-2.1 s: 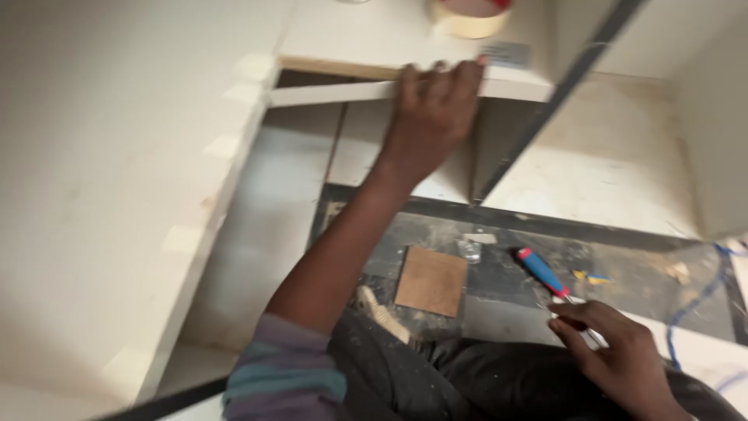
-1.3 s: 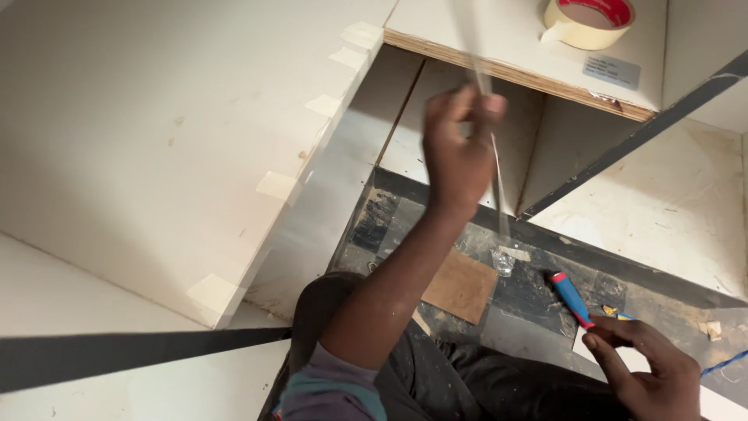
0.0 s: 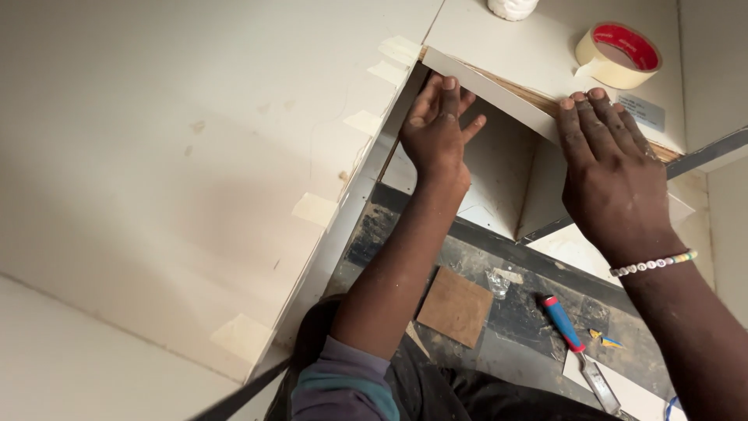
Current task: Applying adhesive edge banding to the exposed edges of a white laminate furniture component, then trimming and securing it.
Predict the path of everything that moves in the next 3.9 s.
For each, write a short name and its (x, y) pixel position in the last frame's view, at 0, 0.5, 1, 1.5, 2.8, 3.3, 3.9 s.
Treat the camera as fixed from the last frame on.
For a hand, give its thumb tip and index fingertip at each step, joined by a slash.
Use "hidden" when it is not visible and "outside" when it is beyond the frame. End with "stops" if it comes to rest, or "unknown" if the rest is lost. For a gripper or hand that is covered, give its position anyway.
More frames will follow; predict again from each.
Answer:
white edge banding strip: (549, 126) (546, 126) (546, 121) (546, 126) (573, 129) (575, 139) (545, 169)
left hand: (451, 80)/(443, 77) (448, 80)/(444, 80) (443, 85)/(443, 87) (457, 86)/(452, 91) (463, 87)/(462, 90) (462, 85)/(461, 95) (515, 110)/(483, 117)
right hand: (585, 144)/(565, 98) (572, 141)/(562, 99) (559, 134)/(563, 96) (571, 145)/(587, 107) (647, 178)/(653, 155) (616, 164)/(622, 150) (582, 223)/(581, 206)

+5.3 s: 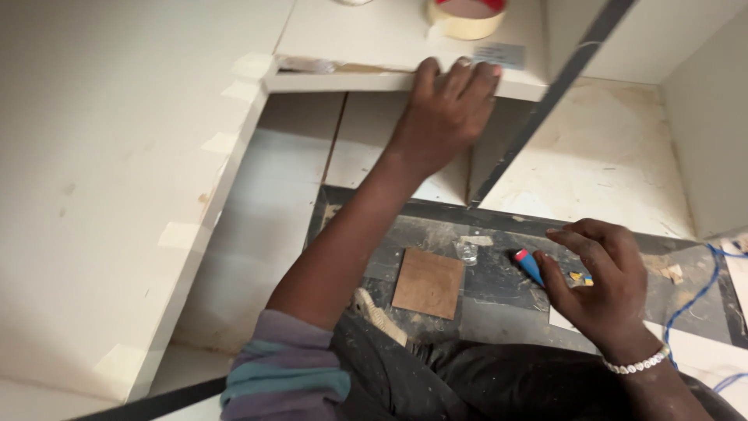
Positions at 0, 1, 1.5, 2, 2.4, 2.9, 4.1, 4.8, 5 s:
white edge banding strip: (400, 82) (404, 79) (415, 83) (419, 90) (423, 87) (433, 82) (434, 85) (435, 79) (435, 79)
left hand: (475, 98)/(484, 78) (337, 83)/(337, 57) (348, 82)/(349, 58) (352, 83)/(359, 67) (362, 76)/(363, 66) (364, 73)/(365, 61) (355, 79)/(359, 59) (462, 216)/(504, 164) (466, 250)/(481, 174)
right hand: (540, 254)/(554, 235) (525, 99)/(519, 81) (532, 104)/(531, 82) (489, 223)/(481, 213) (524, 179)/(529, 135) (537, 144)/(555, 108) (555, 103)/(565, 89) (486, 334)/(481, 232) (499, 334)/(489, 222)

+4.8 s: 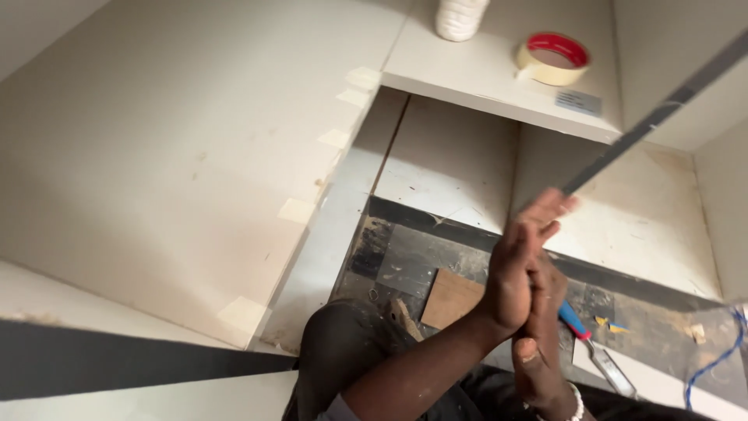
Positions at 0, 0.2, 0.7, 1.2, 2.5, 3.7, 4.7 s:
masking tape roll with red core: (553, 58) (553, 58) (540, 68) (602, 283) (552, 290) (537, 176) hidden
left hand: (529, 227)/(559, 191) (530, 258)/(538, 198) (521, 222)/(515, 202) (396, 95)/(403, 103) (572, 289)/(560, 252) (618, 129)/(599, 118) (596, 149)/(608, 114)
right hand: (546, 335)/(529, 250) (562, 333)/(541, 240) (563, 77)/(555, 55) (624, 303)/(620, 284) (559, 314)/(585, 282) (580, 158)/(565, 152) (563, 138)/(571, 126)

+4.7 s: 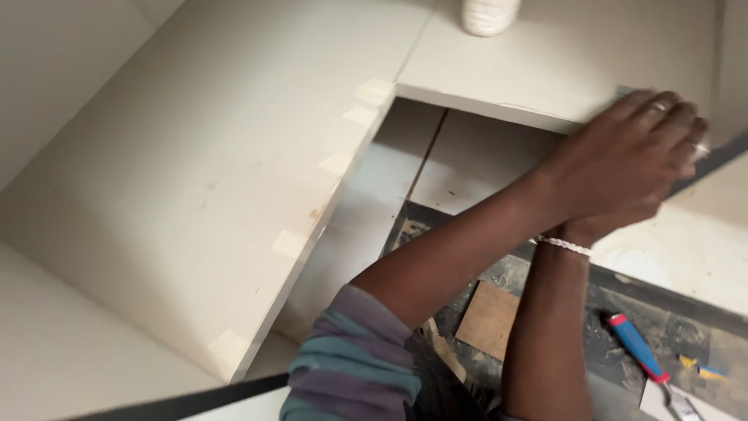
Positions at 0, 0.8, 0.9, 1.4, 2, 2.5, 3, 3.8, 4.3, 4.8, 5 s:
masking tape roll with red core: hidden hidden hidden (623, 322) (598, 304) (523, 285) (577, 340) (513, 176) (515, 167) (504, 223) (501, 243)
left hand: (679, 163)/(697, 119) (669, 133)/(679, 109) (673, 128)/(688, 102) (488, 102)/(504, 69) (490, 112)/(484, 66) (513, 273)/(513, 259) (564, 273)/(560, 269) (567, 120)/(551, 115) (561, 99)/(557, 83) (556, 128)/(573, 99) (563, 118)/(577, 99)
right hand: (632, 149)/(645, 133) (514, 233)/(521, 231) (529, 233)/(525, 233) (610, 302)/(614, 281) (582, 312)/(610, 268) (518, 320)/(574, 223) (591, 375)/(615, 304) (541, 151)/(534, 146) (534, 140)/(524, 130) (543, 158)/(547, 154) (498, 243)/(497, 248)

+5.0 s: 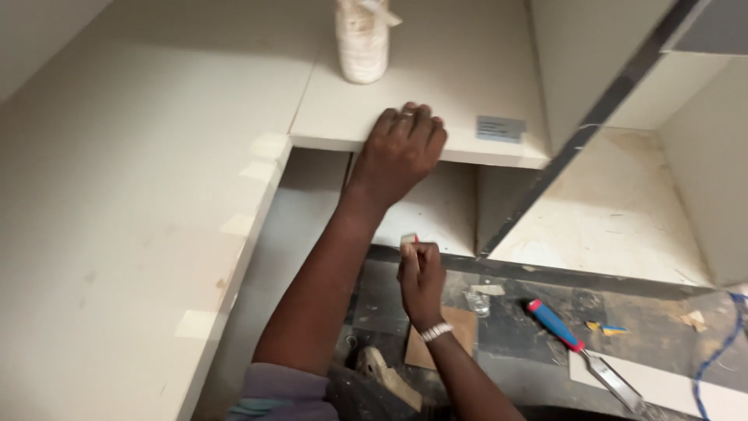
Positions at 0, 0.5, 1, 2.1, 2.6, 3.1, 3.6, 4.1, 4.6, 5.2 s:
masking tape roll with red core: (410, 247) (593, 333) (604, 335) (606, 321) (534, 315) (431, 369) (543, 400) (359, 216) (292, 198) (281, 169)
left hand: (429, 128)/(436, 111) (482, 163)/(483, 151) (493, 169)/(496, 160) (393, 144)/(387, 147) (421, 246)/(374, 191) (399, 328)/(406, 318) (509, 317)/(508, 304) (355, 146)/(347, 141) (271, 110)/(273, 112) (278, 124)/(273, 115)
right hand: (407, 247)/(409, 251) (569, 360)/(561, 314) (580, 358)/(575, 330) (587, 338)/(598, 296) (541, 344)/(564, 265) (452, 405)/(445, 318) outside/(628, 393) (356, 206)/(352, 187) (289, 168)/(292, 180) (286, 144)/(280, 145)

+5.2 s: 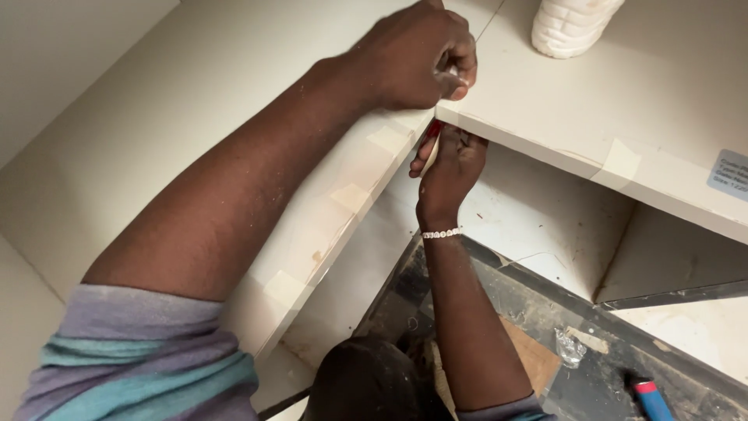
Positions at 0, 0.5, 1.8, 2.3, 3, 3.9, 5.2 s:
masking tape roll with red core: (432, 147) (433, 150) (460, 269) (452, 321) stops
left hand: (457, 95)/(458, 83) (485, 73)/(459, 37) (458, 69)/(471, 43) (447, 170)/(437, 140) (437, 157)/(441, 118) (437, 167)/(442, 119) (428, 162)/(430, 128)
right hand: (450, 121)/(442, 118) (449, 124)/(444, 117) (434, 270)/(441, 236) (467, 295)/(450, 279) (458, 137)/(462, 113) (447, 154)/(443, 88) (440, 120)/(463, 84)

